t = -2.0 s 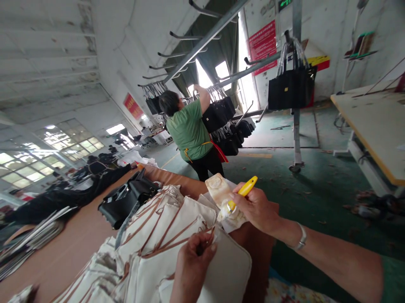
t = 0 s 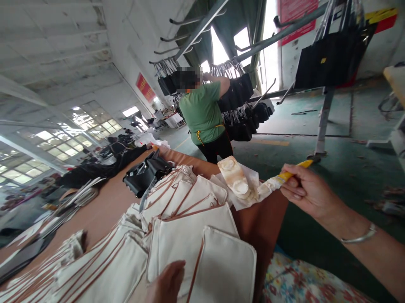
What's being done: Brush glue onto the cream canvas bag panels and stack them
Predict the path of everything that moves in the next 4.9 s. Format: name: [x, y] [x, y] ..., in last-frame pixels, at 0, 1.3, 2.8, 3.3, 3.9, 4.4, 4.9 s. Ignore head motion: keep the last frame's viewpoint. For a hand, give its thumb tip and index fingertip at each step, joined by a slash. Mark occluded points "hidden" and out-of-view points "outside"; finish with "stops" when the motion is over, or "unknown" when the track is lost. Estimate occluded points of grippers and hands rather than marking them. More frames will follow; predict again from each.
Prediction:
yellow-handled glue brush: [282, 178] [238, 207] [250, 221] [256, 212] [262, 203] [278, 200] [284, 194]
cream canvas panel with brown trim: [218, 269] [238, 268] [231, 298] outside [125, 246] stops
cream canvas panel with brown trim: [180, 242] [180, 242] [180, 242] [180, 242] [172, 231] [205, 222] [206, 240]
left hand: [189, 264]/[192, 261] [229, 254]/[226, 257] [233, 271]/[224, 266] [95, 290]/[89, 302] [207, 214]/[207, 211] [215, 215]/[215, 213] [208, 242]/[203, 238]
right hand: [285, 169]/[294, 179] [232, 205]/[235, 209] [241, 212]/[245, 217] unknown

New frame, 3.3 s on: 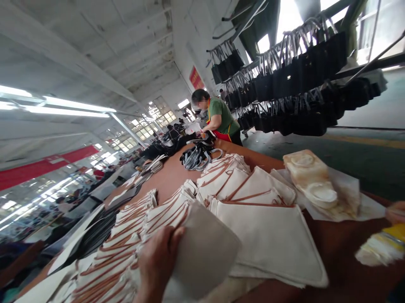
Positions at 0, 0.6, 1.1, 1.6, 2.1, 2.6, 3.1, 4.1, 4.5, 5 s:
yellow-handled glue brush: [391, 228] [399, 218] outside outside outside outside [383, 203] [392, 218] [384, 216] outside
cream canvas panel with brown trim: [199, 252] [211, 207] stops
cream canvas panel with brown trim: [266, 240] [270, 224] [291, 225] [327, 250] [300, 236] [323, 238] [357, 256] [369, 270] [354, 272] hidden
left hand: [181, 230]/[176, 237] [273, 205]/[271, 202] [283, 210]/[282, 207] [284, 236]/[278, 229] [296, 216]/[297, 202] [308, 219]/[296, 202] [330, 232]/[295, 202] [337, 256]/[303, 220] [324, 256]/[301, 224] [312, 215]/[286, 187]

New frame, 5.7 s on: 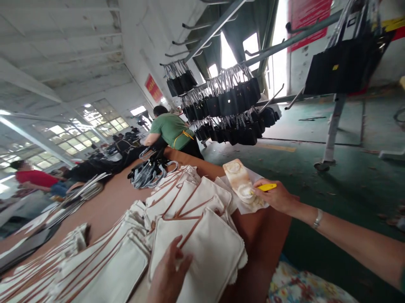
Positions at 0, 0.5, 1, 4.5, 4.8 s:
yellow-handled glue brush: [259, 189] [254, 189] [261, 199] hidden [275, 209]
cream canvas panel with brown trim: [202, 257] [212, 240] [218, 250] [111, 279] [140, 250]
left hand: [188, 253]/[182, 238] [197, 224]/[195, 220] [201, 233]/[198, 226] [113, 243]/[99, 236] [206, 221]/[206, 206]
right hand: [254, 190]/[254, 190] [252, 190]/[251, 191] [263, 202]/[257, 202] unknown

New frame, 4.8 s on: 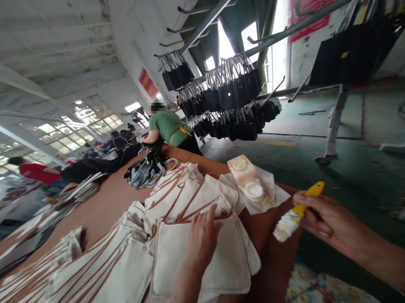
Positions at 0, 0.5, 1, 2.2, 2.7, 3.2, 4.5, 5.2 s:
yellow-handled glue brush: [299, 211] [322, 211] [331, 201] [284, 216] [289, 227] [289, 227] [365, 186] [314, 208]
cream canvas panel with brown trim: [199, 257] [226, 256] [256, 285] [276, 290] outside outside hidden [251, 282]
left hand: [214, 225]/[213, 207] [213, 224]/[215, 209] [207, 249]/[197, 229] [243, 238]/[242, 234] [256, 250]/[251, 245] [264, 271]/[262, 274] unknown
right hand: [298, 198]/[306, 212] [320, 196]/[326, 210] [331, 188]/[348, 209] [277, 213]/[277, 218] [284, 223]/[285, 230] [283, 219]/[286, 226] [362, 175]/[369, 181] [312, 197]/[314, 202]

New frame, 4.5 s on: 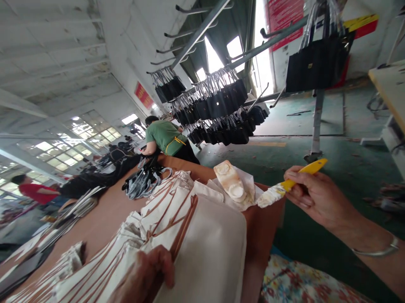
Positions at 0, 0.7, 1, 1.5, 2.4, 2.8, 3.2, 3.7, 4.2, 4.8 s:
yellow-handled glue brush: [290, 183] [265, 203] [265, 199] [243, 213] [239, 204] [241, 212] [238, 214] hidden hidden [264, 207]
cream canvas panel with brown trim: hidden [210, 261] [213, 266] [219, 266] [230, 273] [233, 277] [229, 282] outside outside [130, 266]
cream canvas panel with brown trim: [181, 238] [181, 238] [181, 238] [181, 238] [181, 238] [181, 238] [181, 238] [181, 238] [181, 238] [191, 234]
right hand: [288, 176]/[292, 179] [263, 195]/[266, 198] [263, 191]/[267, 194] [240, 205]/[244, 209] [234, 204]/[236, 209] [235, 209]/[238, 210] [233, 214]/[238, 217] unknown

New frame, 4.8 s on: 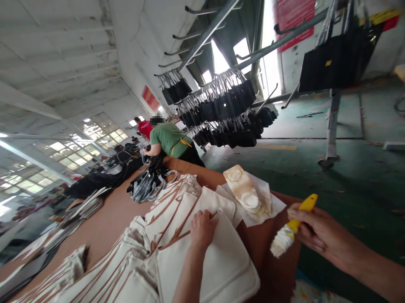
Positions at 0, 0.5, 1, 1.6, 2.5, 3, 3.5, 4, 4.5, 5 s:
yellow-handled glue brush: [294, 226] [277, 222] [261, 216] [268, 213] [280, 259] [296, 229] [310, 205] [283, 200] [259, 195] [267, 199]
cream canvas panel with brown trim: [206, 259] [209, 268] [230, 291] [251, 295] outside hidden outside [246, 297] [248, 291] [245, 294]
left hand: [214, 221]/[211, 219] [215, 223]/[216, 231] [229, 243]/[232, 245] [244, 268]/[245, 264] [253, 292]/[257, 297] outside outside [224, 260]/[222, 267] [230, 271]/[231, 275] [230, 268]/[231, 266]
right hand: [290, 213]/[299, 224] [275, 209]/[278, 213] [257, 207]/[261, 212] [263, 207]/[266, 216] [269, 253]/[275, 259] unknown

